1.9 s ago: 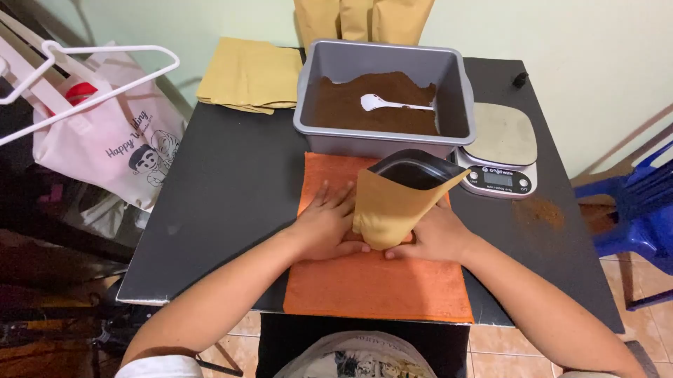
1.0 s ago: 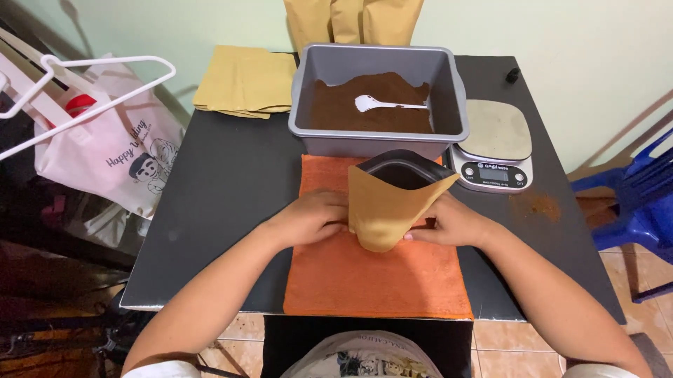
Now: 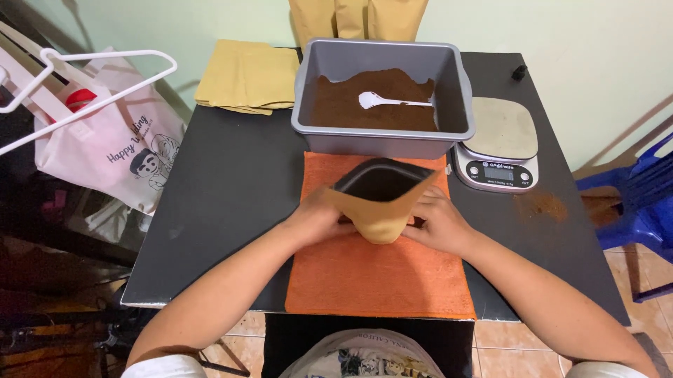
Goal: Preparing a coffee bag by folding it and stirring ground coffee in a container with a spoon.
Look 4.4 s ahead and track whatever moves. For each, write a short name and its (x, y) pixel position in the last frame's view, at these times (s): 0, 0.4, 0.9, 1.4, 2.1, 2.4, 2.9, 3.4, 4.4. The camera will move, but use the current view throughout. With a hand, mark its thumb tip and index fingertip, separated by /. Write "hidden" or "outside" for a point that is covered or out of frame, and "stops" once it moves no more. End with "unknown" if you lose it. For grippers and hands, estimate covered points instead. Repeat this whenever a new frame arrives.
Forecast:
open brown kraft paper pouch: (380, 201) (399, 195) (393, 197) (392, 193) (401, 203) (401, 211) (399, 218) (395, 202) (402, 222)
left hand: (363, 223)/(361, 206) (363, 236)/(358, 226) (357, 234)/(357, 224) (356, 232)/(353, 224) (381, 256)/(368, 226) (372, 254)/(365, 234) (386, 258)/(376, 225) (381, 264)/(368, 222) (380, 245)/(373, 231)
right hand: (390, 226)/(413, 226) (410, 235)/(400, 225) (405, 232)/(402, 225) (407, 230)/(415, 230) (386, 247)/(392, 217) (383, 247)/(385, 228) (372, 254)/(380, 216) (379, 264)/(379, 211) (391, 225)/(384, 211)

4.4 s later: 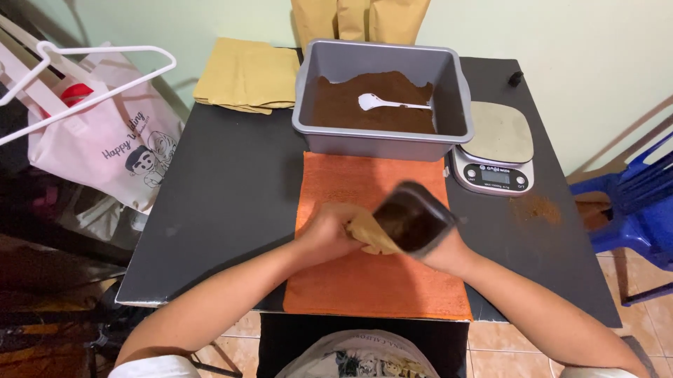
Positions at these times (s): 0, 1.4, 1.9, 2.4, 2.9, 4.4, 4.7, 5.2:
open brown kraft paper pouch: (402, 223) (403, 199) (500, 98) (409, 192) (396, 194) (479, 76) (400, 193) (431, 109)
left hand: (380, 244)/(373, 231) (387, 247)/(381, 175) (422, 203)/(422, 128) (389, 255)/(384, 217) (405, 222)/(400, 162) (422, 193)/(407, 138) (388, 221)/(384, 185) (416, 218)/(404, 174)
right hand: (392, 225)/(384, 211) (421, 257)/(417, 173) (419, 201)/(429, 176) (388, 251)/(394, 211) (413, 219)/(419, 147) (435, 195)/(441, 130) (415, 212)/(423, 191) (417, 207)/(423, 147)

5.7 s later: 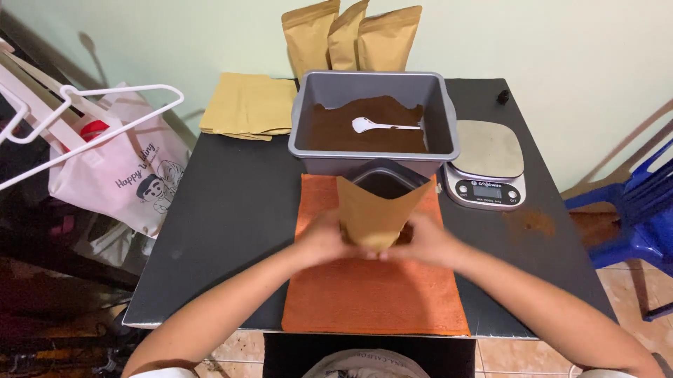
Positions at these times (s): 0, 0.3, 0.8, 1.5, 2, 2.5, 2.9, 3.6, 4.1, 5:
open brown kraft paper pouch: (381, 208) (396, 170) (388, 209) (386, 196) (390, 200) (390, 197) (406, 230) (398, 193) (401, 193) (389, 193)
left hand: (379, 262)/(371, 225) (382, 249)/(377, 210) (385, 264)/(379, 230) (397, 210)/(391, 153) (374, 257)/(372, 211) (372, 257)/(373, 210) (368, 251)/(372, 210) (381, 241)/(375, 208) (377, 245)/(379, 210) (372, 252)/(370, 209)
right hand: (381, 259)/(378, 225) (389, 247)/(392, 204) (381, 259)/(383, 219) (402, 213)/(419, 144) (385, 248)/(388, 221) (384, 250)/(388, 220) (552, 271)/(540, 233) unknown

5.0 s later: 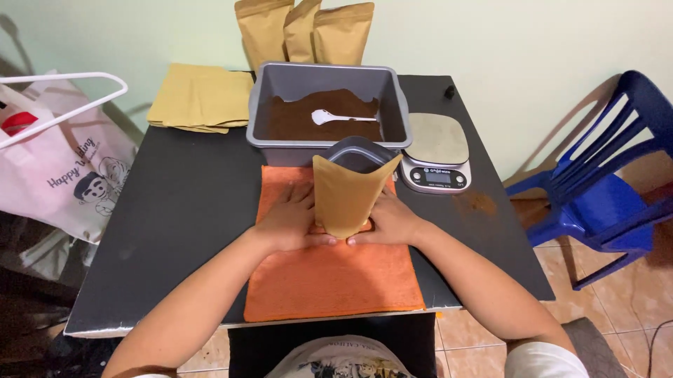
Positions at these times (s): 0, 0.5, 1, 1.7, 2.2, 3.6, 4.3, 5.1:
left hand: (337, 245)/(333, 203) (337, 244)/(333, 202) (337, 243)/(333, 202) (317, 228)/(326, 206) (314, 223)/(323, 224) (329, 237)/(329, 201) (317, 221)/(318, 217) (320, 219)/(326, 220)
right hand: (350, 244)/(344, 212) (350, 243)/(346, 216) (350, 243)/(345, 214) (369, 221)/(356, 212) (368, 223)/(357, 218) (355, 246)/(346, 204) (371, 225)/(364, 213) (371, 218)/(375, 220)

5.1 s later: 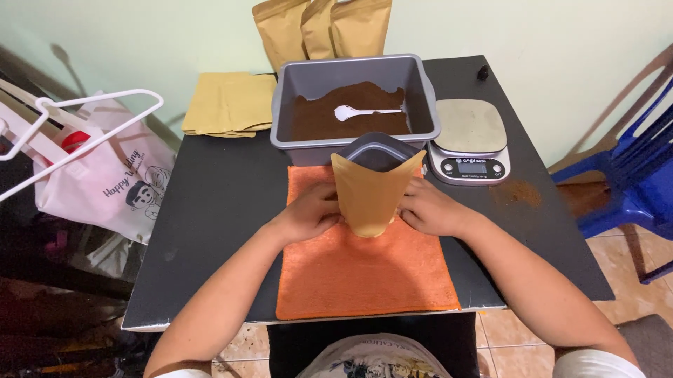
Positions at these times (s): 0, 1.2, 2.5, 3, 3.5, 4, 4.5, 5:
open brown kraft paper pouch: (374, 185) (377, 186) (364, 200) (379, 95) (375, 200) (365, 193) (376, 200) (373, 199)
left hand: (344, 217)/(350, 218) (344, 216)/(350, 218) (370, 239)/(361, 203) (374, 193)/(365, 131) (365, 260)/(360, 224) (372, 210)/(362, 137) (368, 264)/(363, 229) (366, 276)/(363, 238)
right hand: (397, 213)/(401, 215) (396, 218)/(395, 221) (384, 241)/(380, 199) (397, 183)/(397, 128) (373, 255)/(370, 214) (387, 204)/(388, 142) (371, 252)/(369, 212) (375, 251)/(377, 207)

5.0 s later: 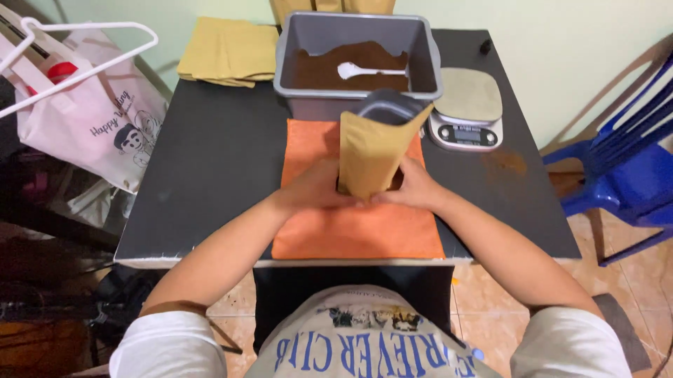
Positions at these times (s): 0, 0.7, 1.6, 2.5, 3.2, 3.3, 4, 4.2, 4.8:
open brown kraft paper pouch: (376, 145) (403, 68) (416, 63) (400, 111) (434, 43) (413, 47) (366, 147) stops
left hand: (366, 215)/(364, 181) (383, 153)/(372, 105) (401, 123)/(385, 69) (391, 140)/(386, 79) (393, 138)/(386, 88) (391, 130)/(380, 79) (328, 153)/(332, 133) (329, 158)/(328, 137) (331, 173)/(334, 153)
right hand: (372, 198)/(377, 156) (393, 146)/(404, 89) (414, 119)/(426, 58) (412, 129)/(412, 73) (407, 140)/(417, 61) (411, 122)/(423, 47) (403, 142)/(394, 138) (392, 157)/(385, 152) (385, 150)/(374, 132)

